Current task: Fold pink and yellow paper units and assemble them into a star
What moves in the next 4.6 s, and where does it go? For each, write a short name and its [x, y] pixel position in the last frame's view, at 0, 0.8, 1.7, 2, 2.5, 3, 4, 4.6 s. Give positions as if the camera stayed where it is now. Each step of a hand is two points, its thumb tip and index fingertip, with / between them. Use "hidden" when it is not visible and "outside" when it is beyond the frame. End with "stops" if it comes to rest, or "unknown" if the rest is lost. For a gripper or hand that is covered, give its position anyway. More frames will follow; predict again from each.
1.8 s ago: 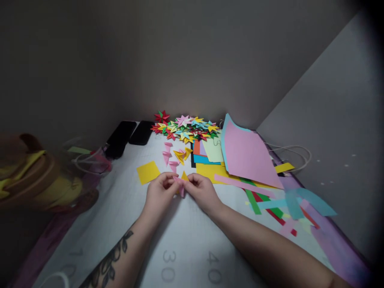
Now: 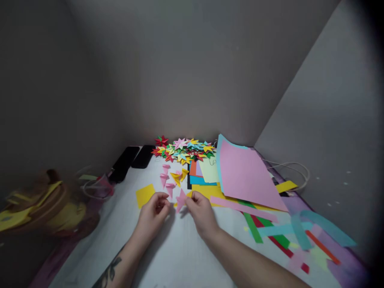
pink and yellow partial paper star: [183, 200] [183, 199] [185, 195] [180, 198] [179, 201] [179, 201] [178, 204] [176, 205]
yellow folded paper unit: [184, 174] [185, 164] [175, 201] [175, 208] [175, 207] [175, 210] [175, 213] [173, 213]
left hand: [170, 205]/[169, 199] [187, 172]/[183, 169] [178, 195]/[174, 198] [174, 204]/[170, 203] [171, 203]/[170, 201] [172, 204]/[168, 203] stops
right hand: [185, 198]/[191, 205] [188, 199]/[192, 204] [187, 196]/[191, 203] [182, 197]/[184, 202] [181, 202]/[183, 206] [180, 203]/[184, 210] [178, 206]/[179, 212] [176, 206]/[179, 214]

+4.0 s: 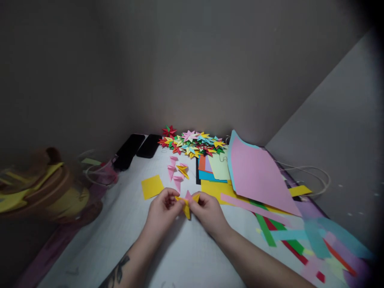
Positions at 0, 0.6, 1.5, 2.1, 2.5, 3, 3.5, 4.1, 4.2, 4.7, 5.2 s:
left hand: [185, 200]/[179, 196] [183, 200]/[179, 198] [182, 201]/[179, 202] [184, 198]/[178, 200] [187, 202]/[180, 196] [184, 202]/[183, 196] [183, 199]/[181, 197] [183, 204]/[181, 197] [184, 205]/[183, 200] [180, 203]/[183, 205] [179, 203]/[185, 203]

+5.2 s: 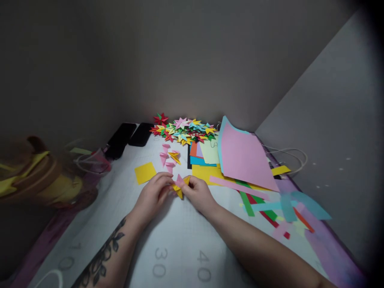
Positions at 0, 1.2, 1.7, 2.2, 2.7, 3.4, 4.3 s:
left hand: [169, 186]/[174, 186] [171, 185]/[172, 188] [171, 184]/[173, 185] [174, 186]/[174, 186] [173, 181]/[172, 187] [176, 184]/[174, 188] [170, 179]/[169, 183]

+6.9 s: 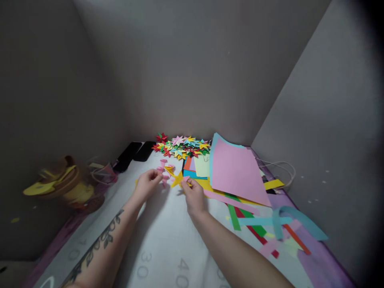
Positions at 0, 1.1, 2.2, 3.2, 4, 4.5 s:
pink and yellow partial paper star: [180, 181] [182, 180] [169, 189] [168, 190] [167, 191] [164, 198]
yellow folded paper unit: [177, 180] [179, 179] [168, 190] [166, 190] [165, 192] [163, 199]
yellow folded paper unit: [170, 170] [173, 161] [160, 190] [161, 194] [160, 195] [161, 201]
left hand: [165, 175]/[163, 178] [173, 153]/[172, 154] [156, 182]/[156, 184] [160, 185]/[157, 188] [161, 186]/[162, 187] [159, 197]/[160, 187]
right hand: [182, 181]/[184, 186] [184, 180]/[185, 185] [172, 189]/[172, 192] [167, 193]/[169, 197] [167, 193]/[170, 198] [166, 197]/[166, 200]

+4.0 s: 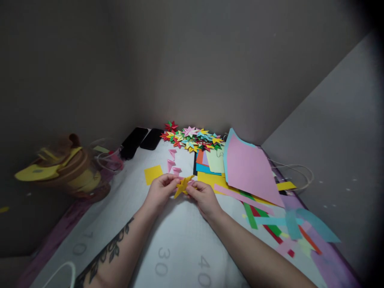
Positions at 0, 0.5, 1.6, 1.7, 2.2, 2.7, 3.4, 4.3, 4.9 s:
yellow folded paper unit: [184, 185] [182, 192] [181, 192] [182, 189] [189, 179] [187, 181] stops
left hand: [181, 179]/[180, 180] [177, 190]/[177, 179] [183, 189]/[178, 186] [181, 185]/[175, 180] [183, 185]/[179, 184] [184, 185]/[179, 184] [185, 183]/[182, 186] [183, 182]/[182, 184] [186, 185]/[180, 186]
right hand: [186, 187]/[187, 192] [185, 191]/[186, 194] [185, 190]/[188, 197] [188, 188]/[190, 193] [195, 182]/[200, 190] [191, 185]/[194, 192] [188, 186]/[191, 194] [186, 187]/[188, 194] [186, 188]/[188, 195]

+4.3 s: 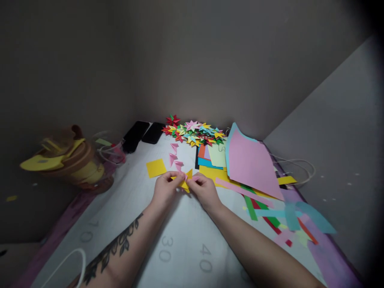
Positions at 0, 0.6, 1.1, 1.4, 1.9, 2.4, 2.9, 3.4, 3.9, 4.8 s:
yellow folded paper unit: [189, 175] [188, 175] [189, 175] [189, 174] [189, 176] [196, 178] [197, 176] [199, 176] [199, 177] [196, 177]
yellow folded paper unit: [184, 185] [183, 186] [186, 185] [186, 185] [185, 185] [187, 178] [187, 176] [189, 175] [188, 177] [186, 178]
left hand: [186, 175]/[184, 177] [188, 177]/[182, 179] [189, 177]/[183, 176] [189, 178]/[183, 177] [188, 179]/[183, 174] [187, 175]/[182, 173] [186, 177]/[182, 169] [185, 178]/[187, 177] [183, 177]/[186, 177] [181, 175]/[182, 176]
right hand: [189, 180]/[190, 186] [188, 181]/[190, 187] [188, 180]/[188, 182] [189, 179]/[190, 184] [188, 182]/[190, 186] [188, 178]/[192, 174] [190, 179]/[197, 171] [192, 178]/[199, 172] [192, 179]/[198, 172] [189, 181]/[196, 175]

